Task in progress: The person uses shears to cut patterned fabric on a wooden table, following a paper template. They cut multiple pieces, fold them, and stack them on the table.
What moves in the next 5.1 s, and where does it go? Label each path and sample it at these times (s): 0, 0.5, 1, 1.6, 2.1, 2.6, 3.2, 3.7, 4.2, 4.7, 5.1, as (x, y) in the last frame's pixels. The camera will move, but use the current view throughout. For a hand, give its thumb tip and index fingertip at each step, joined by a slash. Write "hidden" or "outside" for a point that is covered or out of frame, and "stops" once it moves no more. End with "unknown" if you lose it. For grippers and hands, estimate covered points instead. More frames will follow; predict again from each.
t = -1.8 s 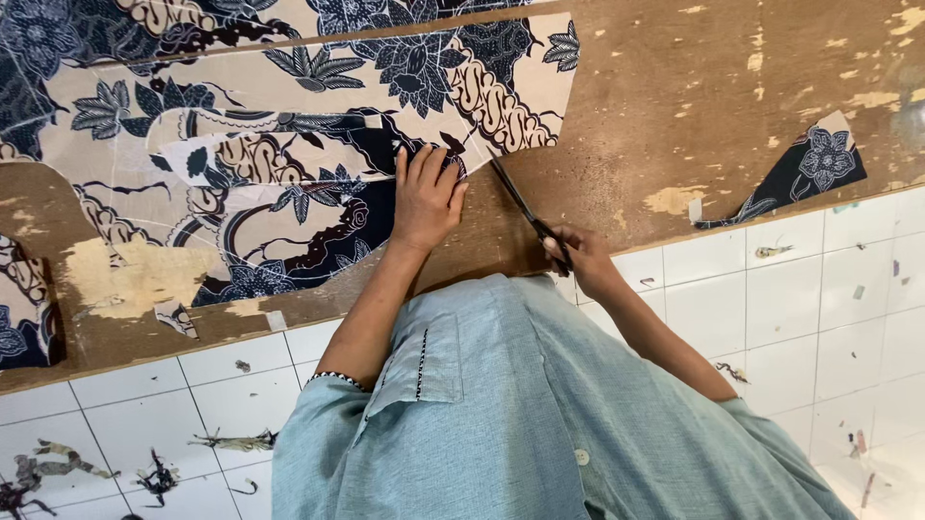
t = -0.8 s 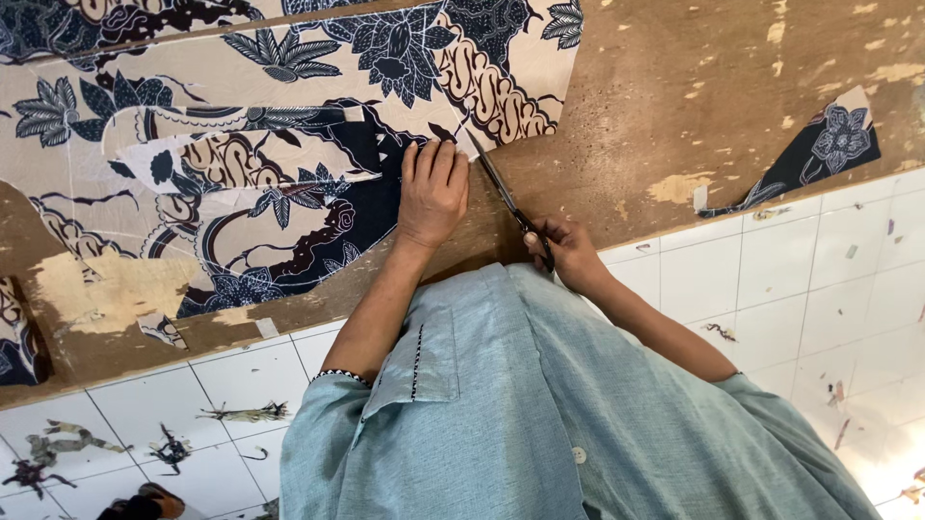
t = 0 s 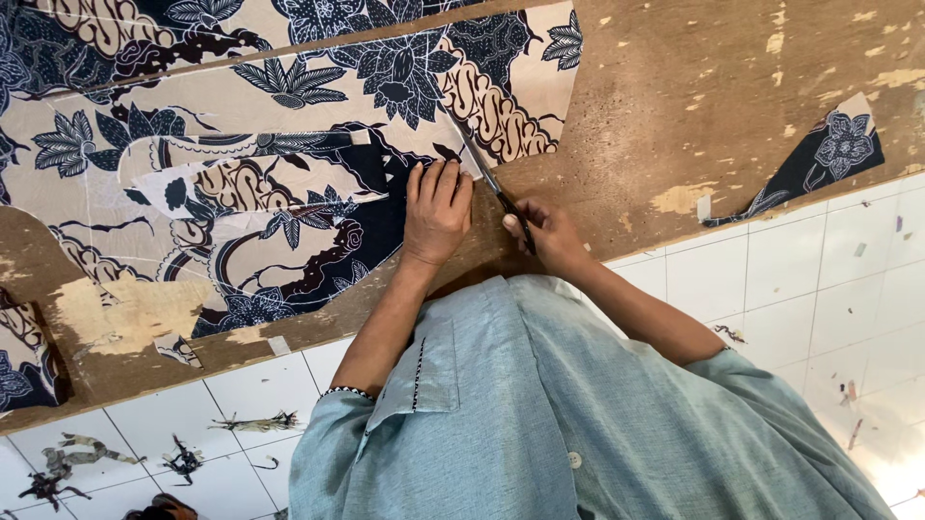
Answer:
black tailor's shears: (500, 194) (489, 173) (485, 158) (492, 163) (473, 157) (453, 149) (454, 135) (551, 135) (460, 168) (468, 172) (472, 198)
large batik fabric panel: (286, 170) (286, 170) (286, 170) (295, 166) (292, 178) (290, 186) (294, 190) (199, 152) stops
wide batik offcut with leaf motif: hidden hidden hidden hidden (527, 82) (527, 82) (527, 82) (581, 61) (463, 33) stops
left hand: (466, 193)/(466, 174) (467, 193)/(467, 171) (468, 189)/(468, 170) (443, 174)/(441, 171) (414, 164)/(410, 168) (409, 168)/(407, 166) (410, 173)/(410, 172) (457, 208)/(454, 178) (327, 257)/(324, 246) (303, 269)/(297, 257) (305, 267)/(299, 255)
right hand: (507, 222)/(511, 222) (498, 203)/(502, 206) (492, 188)/(495, 191) (505, 193)/(507, 201) (481, 183)/(481, 194) (461, 178)/(457, 194) (460, 163)/(460, 178) (547, 163)/(542, 175) (477, 201)/(478, 201) (488, 198)/(492, 198) (494, 221)/(499, 216)

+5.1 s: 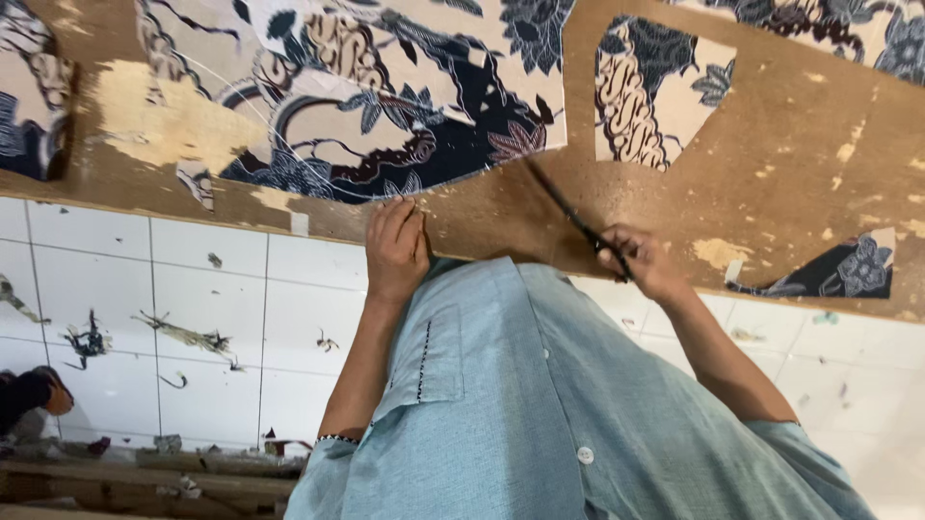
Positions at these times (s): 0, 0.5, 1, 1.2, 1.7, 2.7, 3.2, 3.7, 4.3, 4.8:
black tailor's shears: (582, 227) (549, 230) (505, 235) (496, 228) (484, 218) (460, 225) (538, 234) (546, 240) (542, 243) (479, 230)
large batik fabric panel: (373, 72) (373, 72) (373, 72) (373, 72) (373, 72) (391, 98) (385, 86) (400, 87) (398, 84) (403, 90)
left hand: (417, 225)/(420, 211) (417, 220)/(403, 195) (394, 227)/(375, 210) (367, 217)/(349, 206) (358, 211)/(357, 203) (366, 213)/(375, 213) (366, 208)/(371, 211) (375, 202)/(376, 207) (378, 199)/(381, 203) (386, 203)/(393, 211)
right hand: (599, 255)/(599, 252) (566, 256)/(567, 249) (523, 254)/(531, 247) (511, 249)/(518, 242) (499, 242)/(506, 232) (468, 245)/(480, 234) (557, 259)/(560, 252) (561, 269)/(560, 267) (559, 274)/(561, 276) (493, 249)/(498, 238)

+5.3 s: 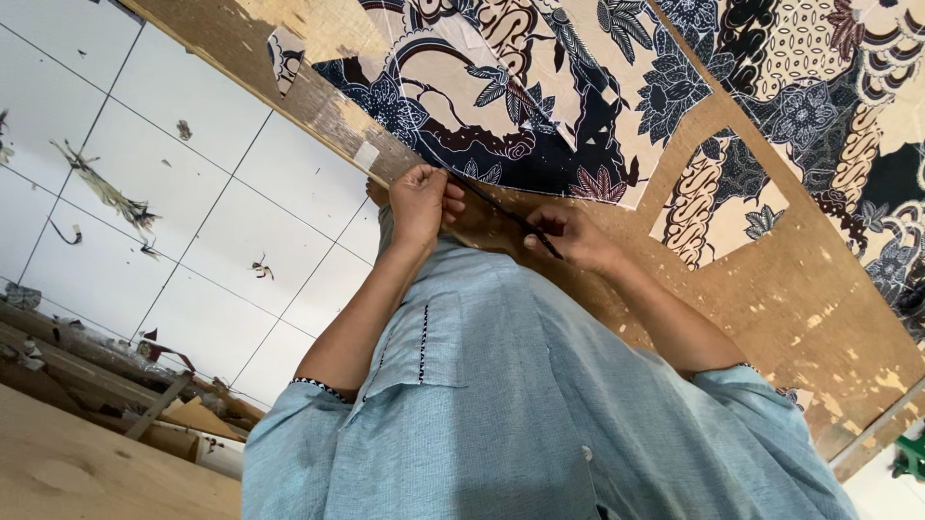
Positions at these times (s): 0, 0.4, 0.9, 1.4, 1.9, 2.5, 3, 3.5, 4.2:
black tailor's shears: (513, 218) (508, 218) (500, 218) (488, 213) (486, 201) (477, 175) (476, 161) (480, 147) (481, 155)
large batik fabric panel: (523, 75) (530, 75) (539, 76) (551, 72) (561, 75) (566, 68) (571, 68) (578, 73) (585, 64)
left hand: (443, 169)/(449, 180) (444, 172)/(450, 182) (452, 176)/(456, 183) (459, 182)/(461, 192) (467, 189)/(471, 199) (473, 193)/(477, 204) (475, 194)/(477, 208) (483, 201)/(486, 213) (447, 88)/(450, 67)
right hand: (525, 243)/(528, 235) (516, 245)/(522, 236) (506, 247)/(513, 242) (496, 244)/(500, 243) (490, 231)/(492, 233) (484, 207)/(483, 212) (486, 189)/(486, 200) (490, 174)/(487, 186) (497, 178)/(493, 192)

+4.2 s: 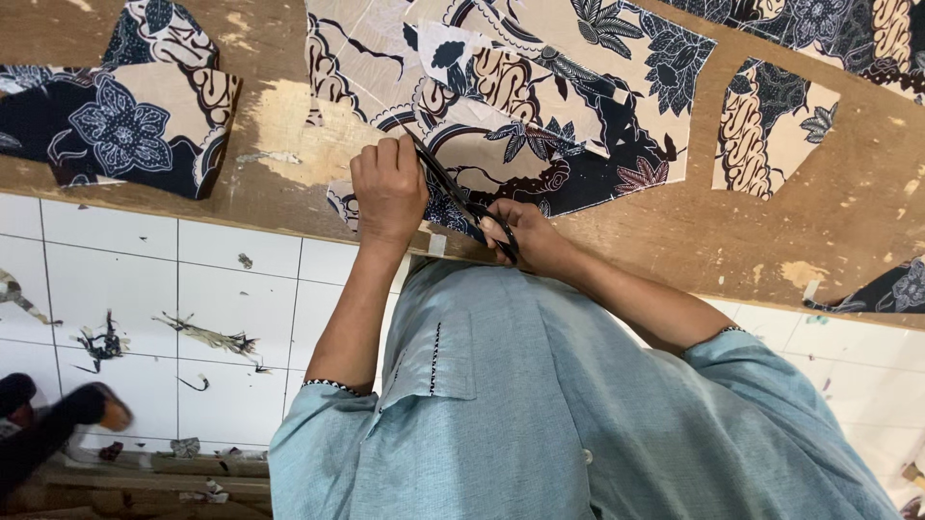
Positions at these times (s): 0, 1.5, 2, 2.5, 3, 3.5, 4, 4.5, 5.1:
black tailor's shears: (464, 202) (439, 154) (424, 134) (423, 127) (440, 111) (506, 127) (529, 160) (585, 184) (602, 158)
pointed navy and cream batik scrap: hidden hidden hidden (436, 202) (417, 187) (395, 142) (435, 171) (415, 252) (381, 233)
left hand: (413, 159)/(408, 143) (405, 169)/(406, 149) (412, 169)/(410, 148) (413, 169)/(412, 154) (423, 204)/(403, 174) (376, 141)/(362, 96) (437, 186)/(418, 128) (429, 230)/(422, 216) (416, 84)/(436, 56)
right hand: (484, 219)/(487, 230) (464, 181)/(470, 183) (448, 162)/(455, 164) (444, 158)/(456, 157) (478, 147)/(480, 147) (532, 162)/(530, 162) (544, 198)/(545, 195) (568, 233)/(582, 220) (583, 212)/(601, 195)

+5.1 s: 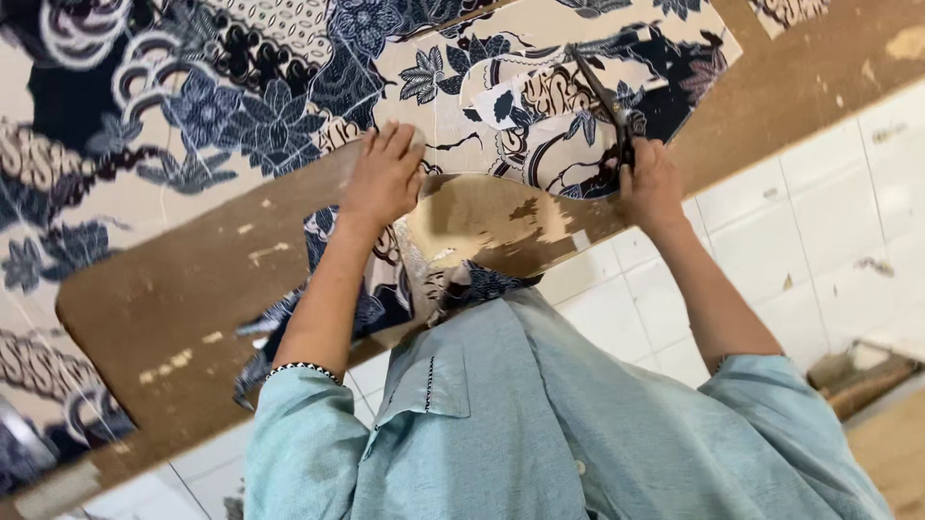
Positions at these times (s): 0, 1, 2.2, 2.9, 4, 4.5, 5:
black tailor's shears: (611, 113) (408, 220) (403, 170) (405, 144) (493, 103) (537, 58) (546, 46)
left hand: (419, 172)/(421, 142) (387, 174)/(394, 159) (390, 161)/(396, 153) (397, 162)/(402, 146) (445, 130)/(452, 117) (467, 108)/(475, 91) (477, 111)/(485, 93)
right hand: (624, 168)/(631, 145) (423, 254)/(421, 262) (416, 206)/(415, 216) (415, 180)/(411, 192) (496, 135)/(489, 151) (531, 89)/(533, 102) (538, 77)/(539, 91)

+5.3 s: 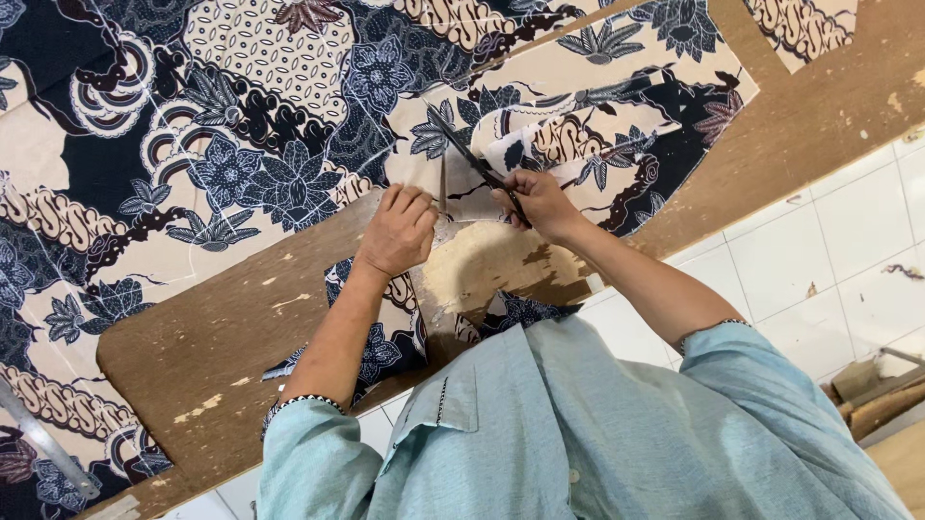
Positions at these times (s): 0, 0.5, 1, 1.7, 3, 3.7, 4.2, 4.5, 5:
black tailor's shears: (481, 169) (537, 163) (534, 157) (807, 128) outside stops
long batik template piece with white end: (581, 130) (581, 130) (581, 130) (565, 139) (577, 120) (499, 175) (527, 185) (532, 190) (535, 193)
small striped batik template piece: hidden hidden hidden hidden (657, 140) (639, 130) (645, 148) (644, 163) (602, 193)
left hand: (429, 223)/(433, 210) (429, 219)/(429, 209) (433, 218)/(429, 210) (563, 147)/(555, 109) (607, 114)/(603, 105) (547, 162)/(541, 143) (571, 186)/(567, 165) (566, 199)/(561, 176) (574, 220)/(571, 202)
right hand: (497, 194)/(503, 197) (501, 185)/(509, 198) (510, 196)/(512, 197) (738, 187)/(758, 184) (645, 176)/(665, 156) (652, 136)/(669, 117) (656, 163)/(672, 143) (658, 168)/(662, 161) (601, 227)/(587, 217)

